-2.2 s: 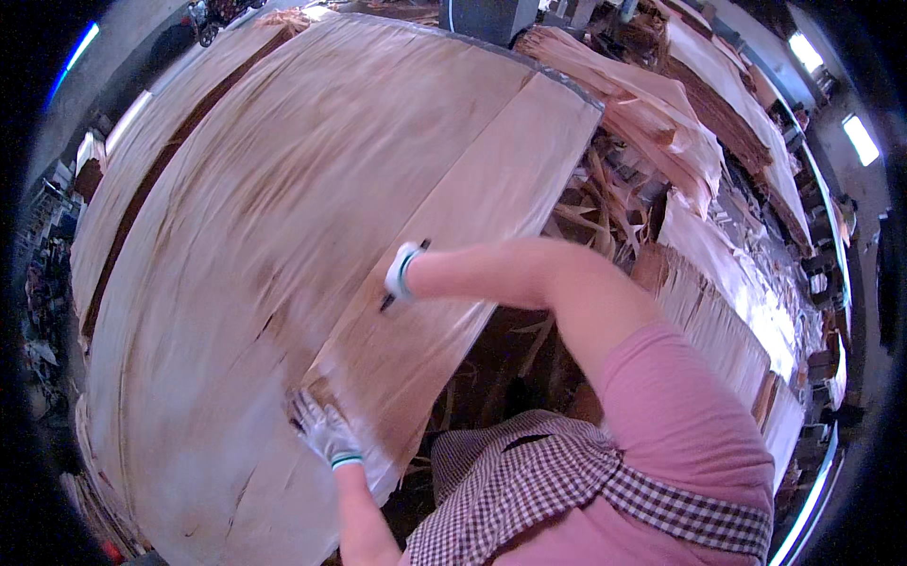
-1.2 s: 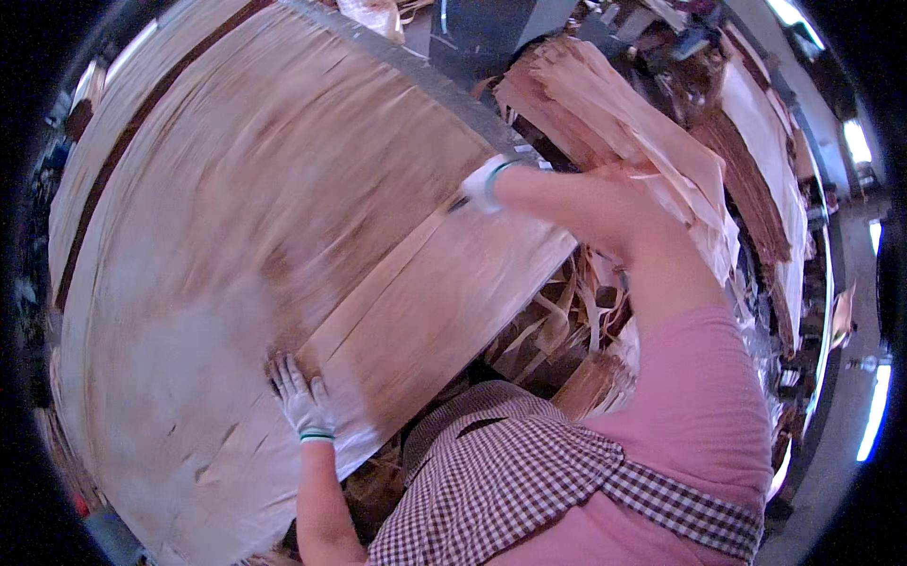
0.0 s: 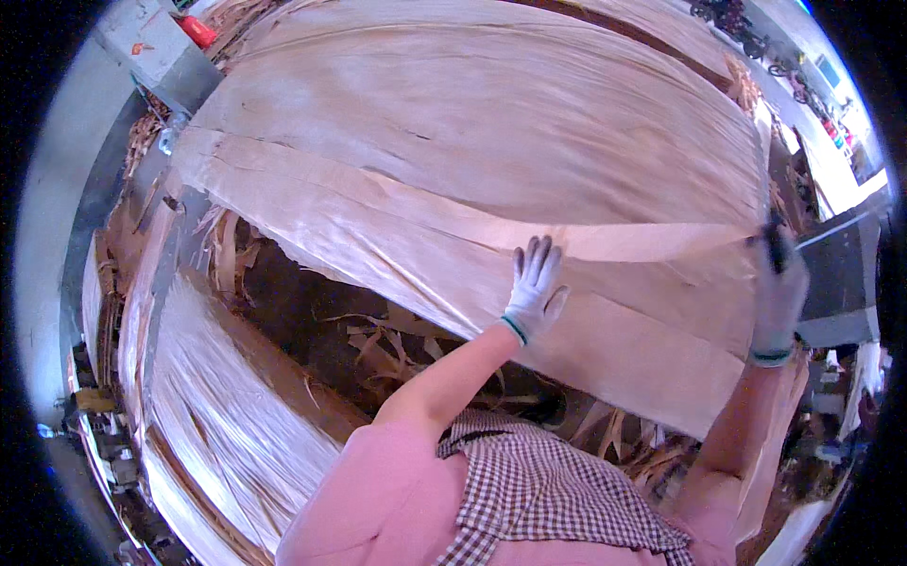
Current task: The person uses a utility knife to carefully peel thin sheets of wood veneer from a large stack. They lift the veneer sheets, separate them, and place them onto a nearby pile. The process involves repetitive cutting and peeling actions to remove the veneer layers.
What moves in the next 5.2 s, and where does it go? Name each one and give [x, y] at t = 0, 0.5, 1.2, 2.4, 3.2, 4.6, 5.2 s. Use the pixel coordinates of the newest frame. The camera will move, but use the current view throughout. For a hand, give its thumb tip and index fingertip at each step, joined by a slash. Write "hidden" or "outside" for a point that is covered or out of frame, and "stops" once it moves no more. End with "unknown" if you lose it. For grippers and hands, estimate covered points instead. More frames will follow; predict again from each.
black utility knife: [775, 246] [849, 331] [500, 79] [364, 53] [354, 151] [296, 131] [309, 155]
long veneer strip with a reddish knot: [522, 238] [365, 146] [299, 82] [254, 103] [275, 142] [260, 140] [270, 145]
left hand: [561, 289]/[555, 248] [295, 173]/[330, 169] [294, 93]/[282, 77] [217, 104]/[216, 101] [258, 142]/[257, 125] [272, 161]/[277, 145] [275, 162]/[279, 148]
right hand: [761, 240]/[768, 226] [881, 276]/[880, 270] [480, 91]/[492, 82] [353, 67]/[370, 61] [354, 155]/[360, 153] [294, 134]/[305, 132] [307, 162]/[315, 159]

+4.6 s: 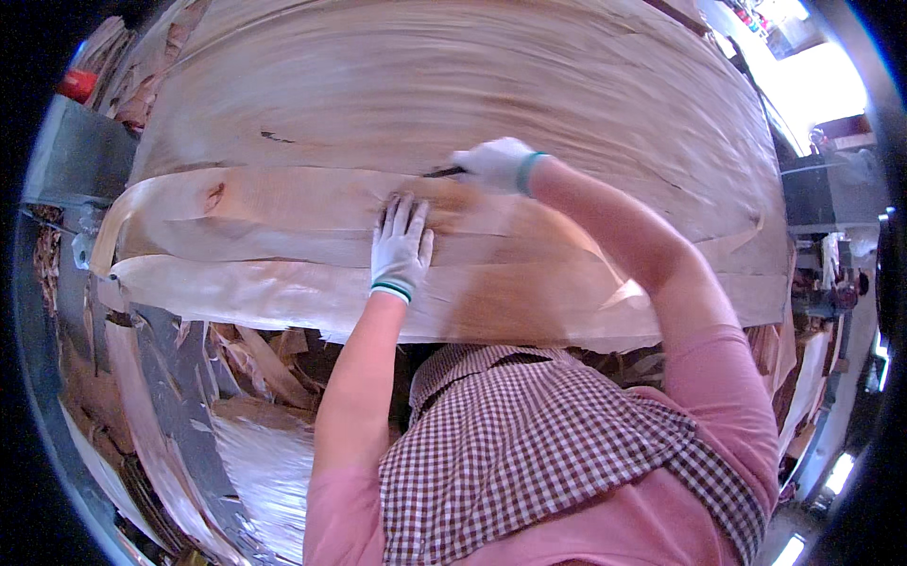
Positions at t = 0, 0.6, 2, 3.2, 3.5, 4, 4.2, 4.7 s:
black utility knife: [452, 171] [535, 217] outside [353, 9] outside [243, 130] [253, 122] [384, 78]
long veneer strip with a reddish knot: [361, 200] [394, 204] [251, 175] [257, 124] [264, 149] [226, 166] [235, 165] [338, 124]
left hand: [429, 233]/[423, 204] [424, 233]/[417, 206] [147, 274]/[143, 270] [154, 253]/[143, 251] stops
right hand: [464, 179]/[466, 170] [543, 231]/[549, 222] outside [338, 21]/[345, 10] [441, 17]/outside [245, 146]/[247, 114] [255, 131]/[257, 118] [394, 98]/[400, 96]

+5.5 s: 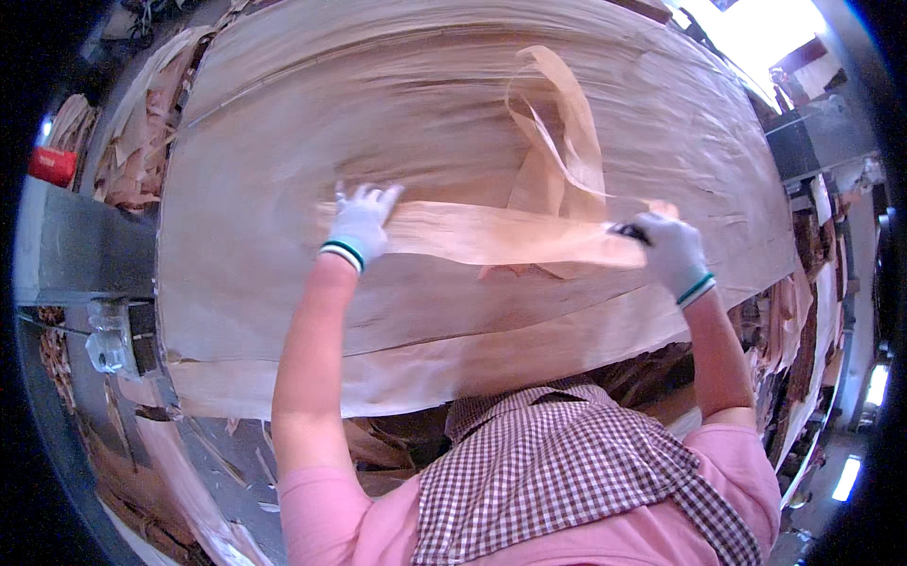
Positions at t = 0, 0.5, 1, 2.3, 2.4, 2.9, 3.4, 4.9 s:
black utility knife: [633, 232] [591, 169] [515, 186] [419, 232] [441, 217] [351, 196] [518, 171] [792, 241]
long veneer strip with a reddish knot: [531, 238] [492, 211] [466, 213] [462, 202] [436, 205] [431, 219] [479, 213] [731, 198]
left hand: [387, 225]/[402, 188] [313, 230]/[328, 209] [359, 227]/[341, 201] [388, 231]/[373, 205] [398, 236]/[385, 210] [402, 236]/[393, 211] [400, 235]/[390, 212] [661, 262]/[633, 231]
right hand: [649, 235]/[643, 229] [600, 182]/[591, 171] [525, 195]/[521, 191] [435, 239]/[439, 233] [460, 218]/[466, 215] [366, 197]/[375, 192] [523, 187]/[529, 181] [802, 226]/[799, 219]

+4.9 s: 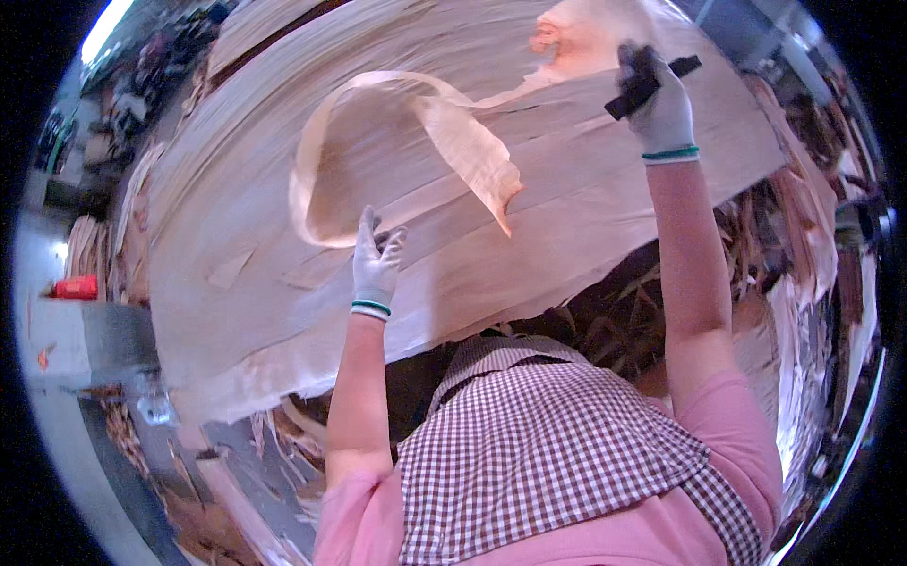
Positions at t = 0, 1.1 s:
black utility knife: [651, 88] outside
long veneer strip with a reddish knot: [461, 102] [476, 75]
left hand: [398, 231]/[370, 212] [490, 158]/[488, 133]
right hand: [654, 53]/[638, 46] outside

